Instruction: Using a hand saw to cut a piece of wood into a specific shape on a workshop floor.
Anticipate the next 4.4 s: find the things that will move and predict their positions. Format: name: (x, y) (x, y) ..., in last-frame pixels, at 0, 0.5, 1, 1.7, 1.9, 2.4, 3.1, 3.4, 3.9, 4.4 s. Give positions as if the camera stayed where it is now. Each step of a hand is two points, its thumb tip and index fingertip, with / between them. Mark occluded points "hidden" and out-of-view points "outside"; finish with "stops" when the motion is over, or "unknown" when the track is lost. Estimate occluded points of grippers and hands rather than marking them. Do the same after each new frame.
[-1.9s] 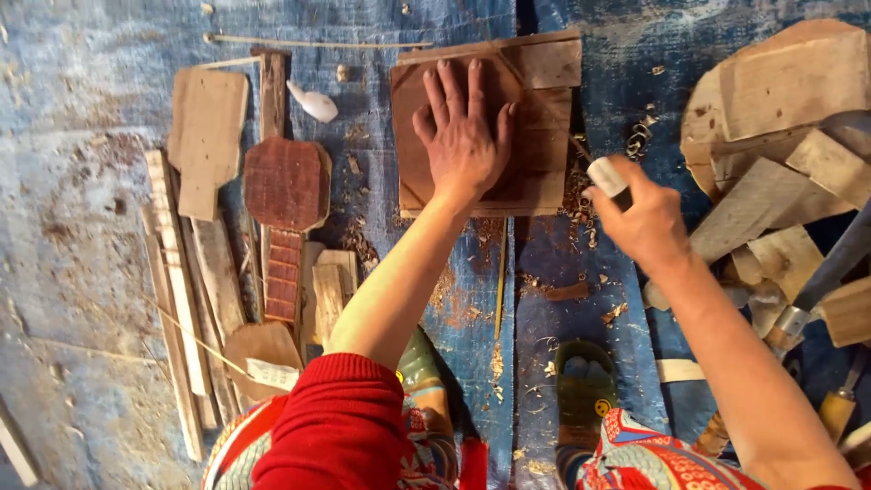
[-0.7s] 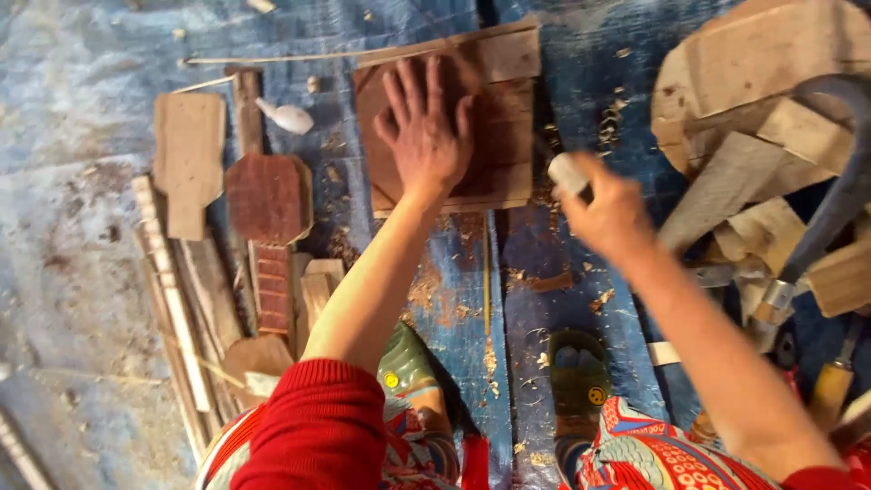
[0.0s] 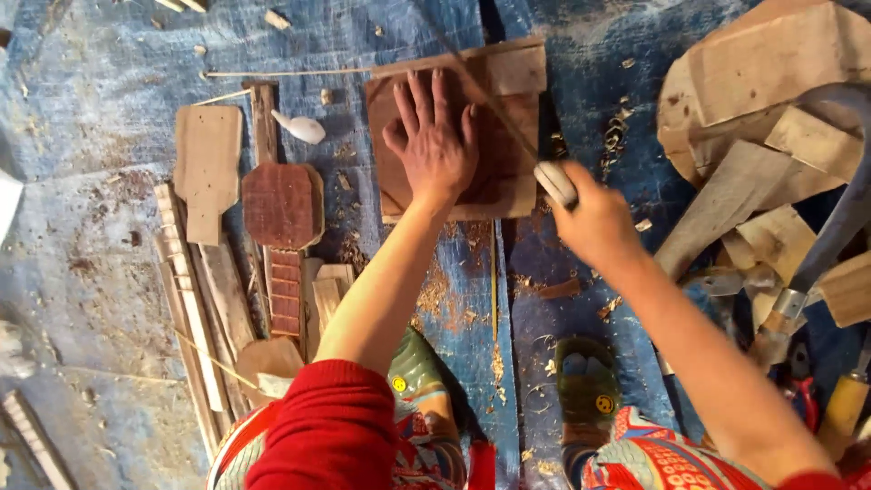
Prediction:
hand saw with white and black handle: (524, 142) (533, 124) (585, 199) (576, 174) (542, 150) (552, 139) (537, 125) (602, 230) (532, 104) (583, 143)
left hand: (473, 109)/(434, 71) (477, 113)/(440, 74) (479, 115)/(441, 77) (485, 112)/(443, 72) (479, 105)/(442, 62) (481, 113)/(444, 73) (484, 116)/(444, 81) (481, 107)/(444, 75) (481, 116)/(443, 78) (506, 140)/(456, 81)
right hand: (563, 201)/(567, 170) (561, 183)/(565, 151) (613, 259)/(627, 225) (608, 237)/(622, 203) (575, 202)/(582, 164) (578, 193)/(591, 158) (565, 175)/(566, 143) (636, 282)/(647, 248) (553, 186)/(560, 185) (604, 232)/(623, 203)

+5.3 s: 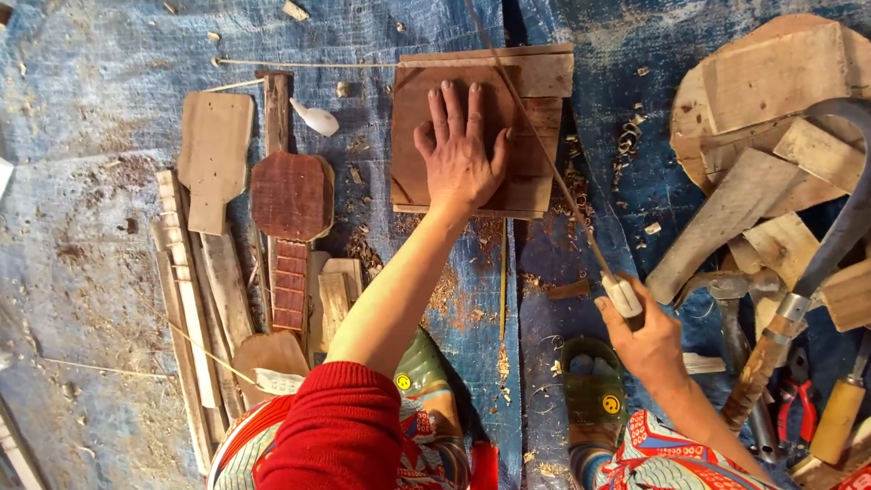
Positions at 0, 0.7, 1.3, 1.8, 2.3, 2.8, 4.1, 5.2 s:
hand saw with white and black handle: (574, 207) (574, 222) (580, 227) (593, 259) (583, 221) (579, 219) (568, 167) (588, 219)
dark square wooden board with plank backing: (478, 132) (476, 130) (477, 135) (481, 144) (489, 150) (489, 148) (491, 140) (499, 147)
left hand: (503, 133)/(469, 88) (505, 134)/(469, 88) (504, 135)/(472, 93) (470, 117)/(443, 85) (475, 119)/(402, 99) (513, 136)/(477, 100) (517, 132)/(486, 95) (522, 136)/(492, 97)
right hand: (601, 302)/(620, 272) (599, 293)/(615, 265) (609, 315)/(618, 285) (607, 329)/(621, 303) (615, 339)/(629, 311) (608, 296)/(624, 263) (582, 225)/(592, 194) (617, 293)/(634, 263)

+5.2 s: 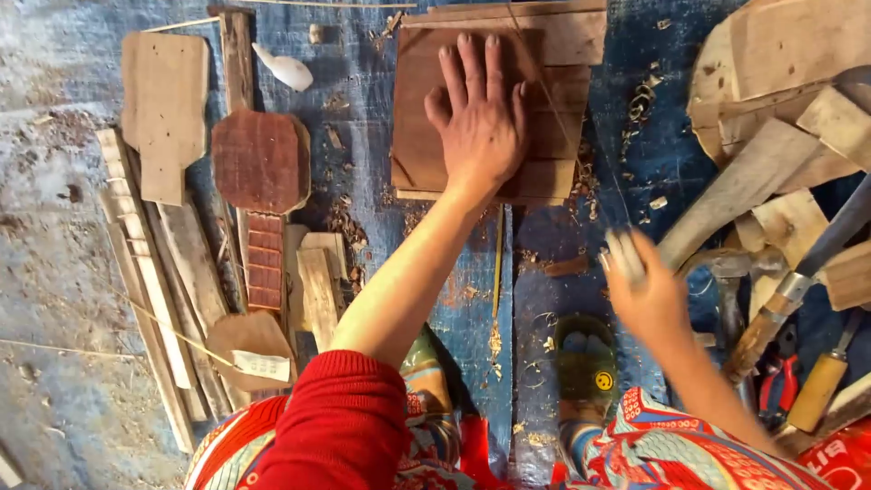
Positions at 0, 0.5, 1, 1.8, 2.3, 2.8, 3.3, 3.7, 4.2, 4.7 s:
hand saw with white and black handle: (588, 188) (604, 228) (594, 198) (594, 201) (597, 226) (620, 138) (768, 125) (755, 144) stops
dark square wooden board with plank backing: (493, 105) (495, 104) (497, 104) (491, 99) (487, 100) (497, 100) (483, 106) (482, 98) (498, 90) (522, 93)
left hand: (519, 92)/(486, 45) (518, 83)/(485, 35) (517, 90)/(487, 46) (517, 89)/(487, 43) (505, 89)/(481, 44) (519, 90)/(492, 42) (378, 116)/(416, 127) (423, 113)/(403, 116) (432, 122)/(413, 120) (456, 120)/(427, 102)
right hand: (612, 264)/(631, 234) (619, 305)/(639, 271) (617, 281)/(635, 243) (617, 281)/(629, 250) (619, 309)/(632, 276) (623, 229)/(640, 201) (688, 198)/(748, 166) (527, 156)/(559, 104) (559, 135)/(587, 87) (580, 134)/(613, 87)

